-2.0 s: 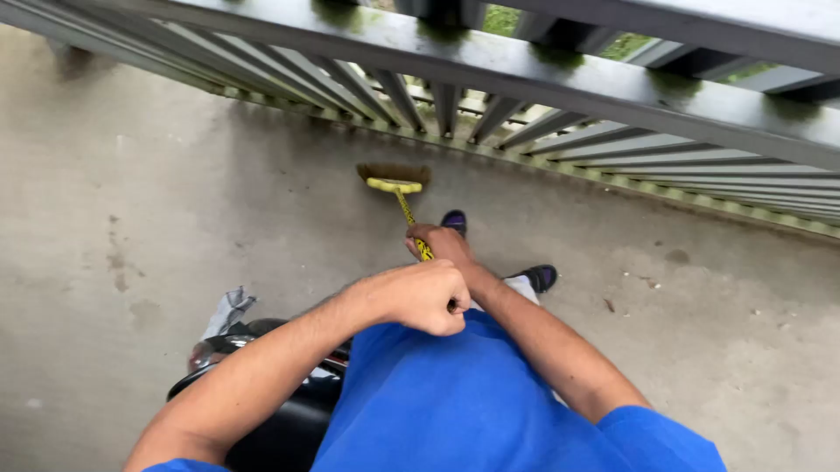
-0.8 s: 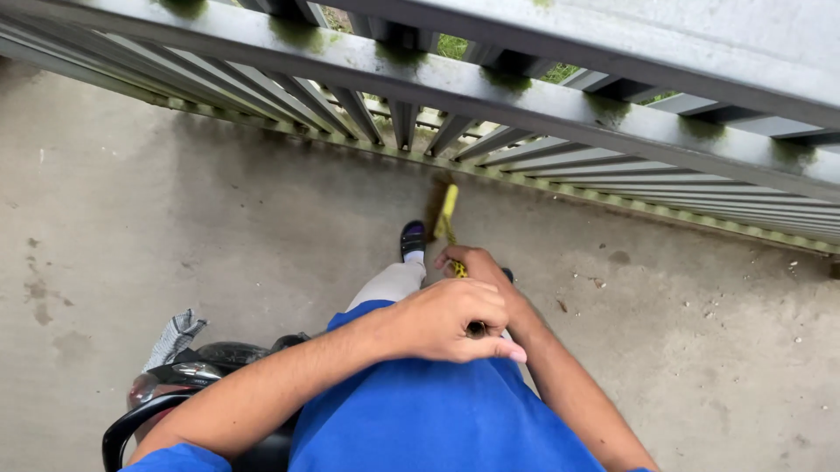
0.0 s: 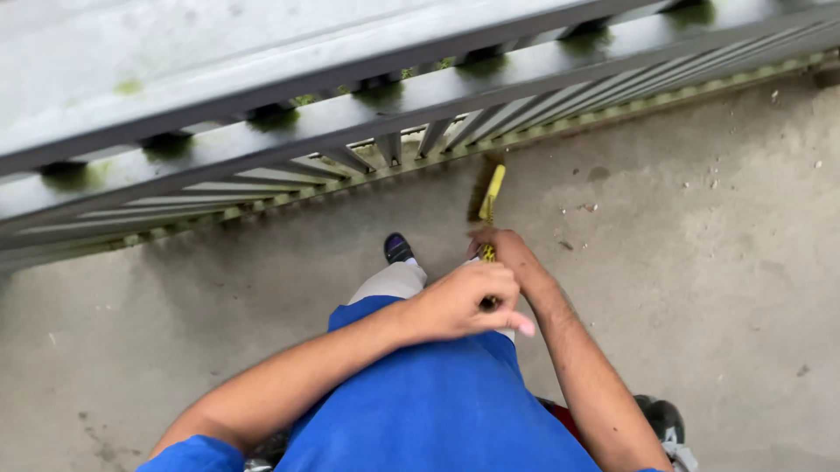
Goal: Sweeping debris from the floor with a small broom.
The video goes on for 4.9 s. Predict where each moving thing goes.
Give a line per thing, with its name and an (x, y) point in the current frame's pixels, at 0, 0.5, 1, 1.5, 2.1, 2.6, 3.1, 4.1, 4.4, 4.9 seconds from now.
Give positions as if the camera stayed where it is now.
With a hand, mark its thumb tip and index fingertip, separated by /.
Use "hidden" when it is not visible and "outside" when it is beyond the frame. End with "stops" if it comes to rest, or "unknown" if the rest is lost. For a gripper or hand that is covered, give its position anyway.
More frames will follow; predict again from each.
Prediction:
yellow broom with black-patterned handle: (490, 218) (578, 205) (547, 221) (657, 211) (639, 232) (796, 299) (679, 360) (804, 377) (625, 356) (756, 332)
left hand: (528, 327)/(495, 302) (612, 300)/(584, 281) (648, 311)/(609, 299) (735, 307)/(692, 276) (687, 320)/(663, 296) outside (681, 458)/(657, 420) (766, 447)/(746, 408) (683, 410)/(662, 384) (698, 371)/(700, 346)
right hand: (482, 253)/(475, 248) (552, 224)/(541, 225) (511, 260)/(505, 253) (608, 239)/(603, 233) (565, 257)/(569, 246) (678, 316)/(669, 301) (609, 355)/(632, 366) (735, 366)/(743, 358) (559, 315)/(565, 317) (664, 299)/(670, 297)

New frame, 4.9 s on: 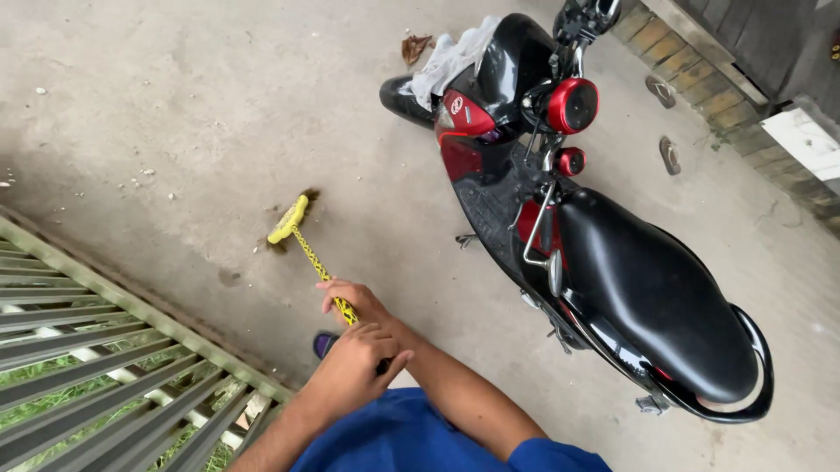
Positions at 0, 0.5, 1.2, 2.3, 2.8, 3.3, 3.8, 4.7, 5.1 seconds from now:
yellow broom with black-patterned handle: (312, 257) (374, 321) (291, 288) (244, 283) (218, 231) (157, 153) (160, 214) (149, 202) (102, 116)
left hand: (409, 359)/(385, 366) (411, 376)/(394, 383) (404, 415)/(377, 414) (298, 420)/(279, 422) (254, 274)/(222, 291) (173, 170)/(165, 209) (178, 190)/(184, 215) (135, 167)/(143, 195) (90, 155)/(113, 180)
right hand: (335, 305)/(330, 305) (367, 357)/(368, 346) (323, 334)/(316, 330) (277, 338)/(257, 324) (262, 297)/(247, 288) (235, 230)/(186, 241) (243, 253)/(228, 262) (210, 262)/(200, 262) (188, 197)/(160, 196)

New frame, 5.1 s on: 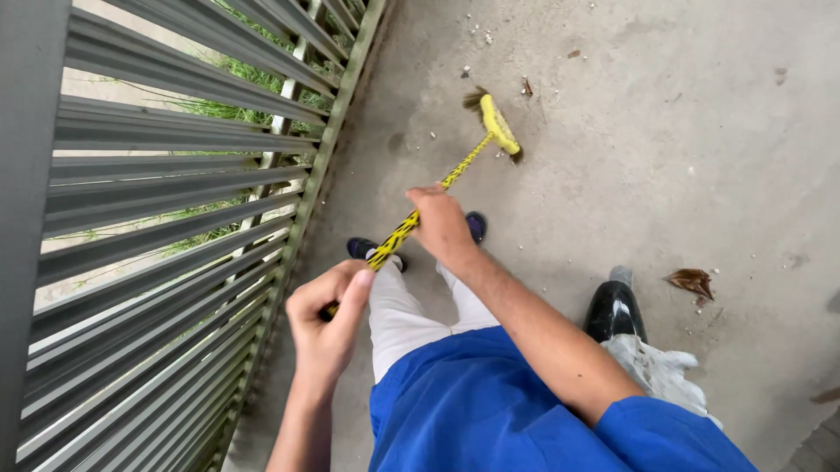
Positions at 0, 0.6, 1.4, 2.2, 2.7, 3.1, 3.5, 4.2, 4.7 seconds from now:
yellow broom with black-patterned handle: (458, 170) (448, 169) (403, 182) (418, 198) (477, 154) (420, 171) (476, 110) (486, 349) (634, 286)
left hand: (368, 278)/(345, 312) (449, 237)/(423, 255) (408, 241)/(375, 252) (375, 290)/(346, 317) (383, 264)/(361, 302) (383, 243)/(350, 257) (402, 296)/(380, 266) (459, 424)/(449, 398) (607, 374)/(590, 353)
right hand: (413, 220)/(408, 196) (435, 197)/(430, 190) (384, 216)/(386, 208) (391, 244)/(380, 238) (433, 206)/(414, 187) (394, 205)/(386, 199) (458, 188)/(446, 166) (456, 336)/(469, 342) (577, 257)/(589, 260)

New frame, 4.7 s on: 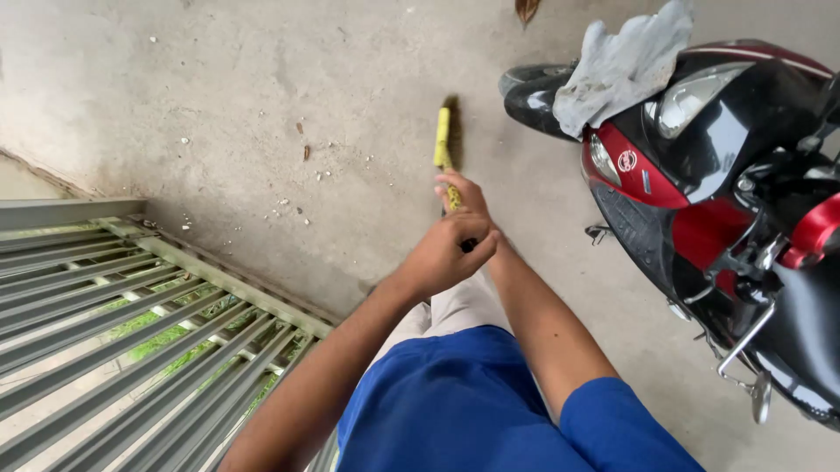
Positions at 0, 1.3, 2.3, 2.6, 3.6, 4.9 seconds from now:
yellow broom with black-patterned handle: (446, 163) (388, 127) (442, 118) (488, 144) (466, 214) (484, 218)
left hand: (495, 238)/(477, 247) (539, 232)/(495, 254) (553, 230)/(520, 266) (522, 184)/(510, 213) (437, 274)/(408, 271) (444, 255)/(424, 245)
right hand: (438, 186)/(442, 175) (405, 192)/(404, 180) (443, 187)/(438, 171) (471, 195)/(469, 184) (437, 250)/(435, 238) (442, 234)/(441, 235)

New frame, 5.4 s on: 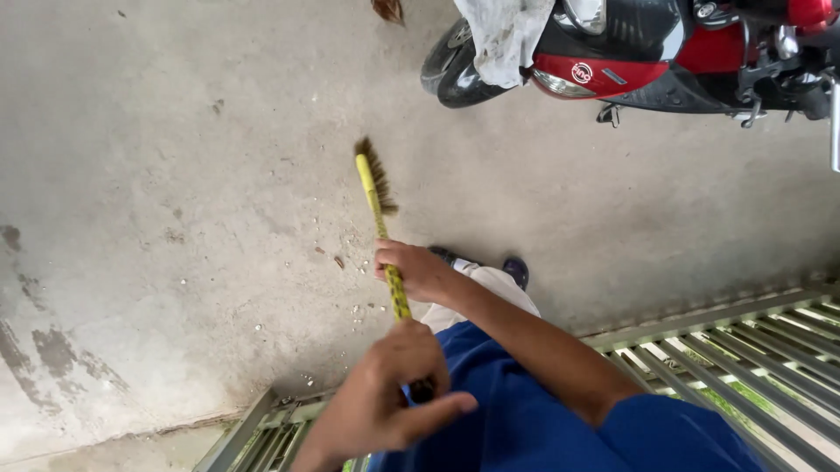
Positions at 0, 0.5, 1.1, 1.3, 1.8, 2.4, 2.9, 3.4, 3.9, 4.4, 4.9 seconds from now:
yellow broom with black-patterned handle: (381, 228) (482, 157) (257, 120) (260, 154) (305, 292) (281, 353) (442, 383) (413, 449) (533, 446) (373, 447) outside
left hand: (471, 404)/(434, 400) (460, 218)/(435, 231) (318, 174)/(289, 199) (259, 213)/(243, 247) (320, 335)/(346, 353) (351, 449)/(388, 450) (509, 422)/(536, 437) outside outside outside outside
right hand: (376, 275)/(385, 272) (465, 195)/(460, 191) (298, 187)/(301, 182) (318, 221)/(317, 221) (371, 319)/(375, 306) (360, 325)/(355, 327) (493, 348)/(487, 342) (456, 393)/(447, 387) (573, 392)/(563, 384) (415, 378)/(410, 374) (494, 419)/(484, 412)

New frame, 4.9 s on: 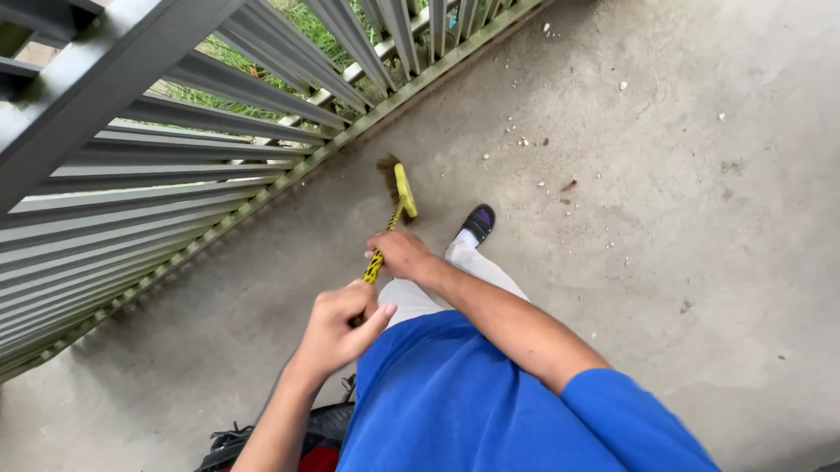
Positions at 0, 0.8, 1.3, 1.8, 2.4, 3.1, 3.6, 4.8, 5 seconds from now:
yellow broom with black-patterned handle: (394, 220) (507, 191) (479, 172) (554, 128) (549, 140) (496, 129) (490, 102) (508, 112) (565, 152)
left hand: (391, 308)/(363, 324) (436, 305)/(415, 329) (479, 246)/(455, 263) (533, 206)/(506, 229) (536, 184)/(503, 192) (479, 174)/(451, 185) (437, 144)/(376, 141) (500, 162)/(452, 140) (518, 169)/(477, 157)
right hand: (366, 257)/(377, 254) (429, 243)/(448, 243) (438, 218)/(448, 216) (485, 179)/(498, 181) (501, 171)/(511, 178) (460, 172)/(461, 165) (427, 135)/(437, 148) (455, 128)/(459, 132) (506, 157)/(511, 164)

